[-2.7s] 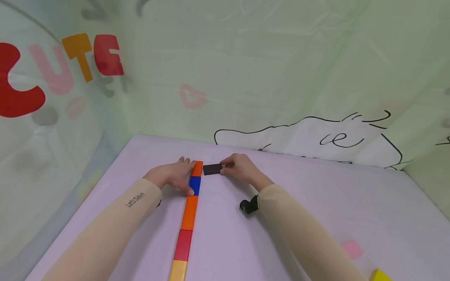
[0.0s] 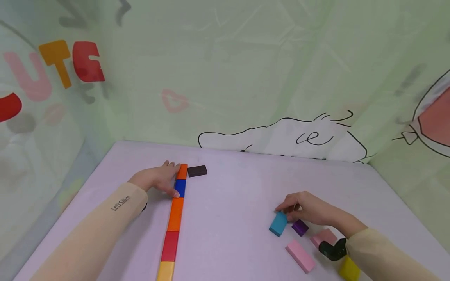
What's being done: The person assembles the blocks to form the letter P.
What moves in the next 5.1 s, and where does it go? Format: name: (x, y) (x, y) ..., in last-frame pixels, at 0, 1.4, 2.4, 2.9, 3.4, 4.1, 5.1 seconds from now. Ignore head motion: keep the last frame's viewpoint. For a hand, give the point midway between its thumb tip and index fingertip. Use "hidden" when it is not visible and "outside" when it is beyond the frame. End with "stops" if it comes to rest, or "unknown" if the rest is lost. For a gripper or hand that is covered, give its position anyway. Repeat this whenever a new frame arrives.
teal block: (279, 223) (231, 179) (218, 172) stops
right hand: (289, 215) (249, 178) (236, 171) stops

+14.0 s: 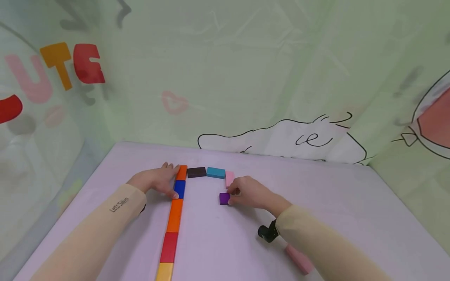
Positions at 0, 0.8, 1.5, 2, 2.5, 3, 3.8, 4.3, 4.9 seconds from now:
small purple block: (224, 198) (197, 198) (189, 199) stops
right hand: (239, 199) (211, 199) (202, 200) (201, 200) (202, 200) (207, 200) (254, 207) (289, 235) (317, 266)

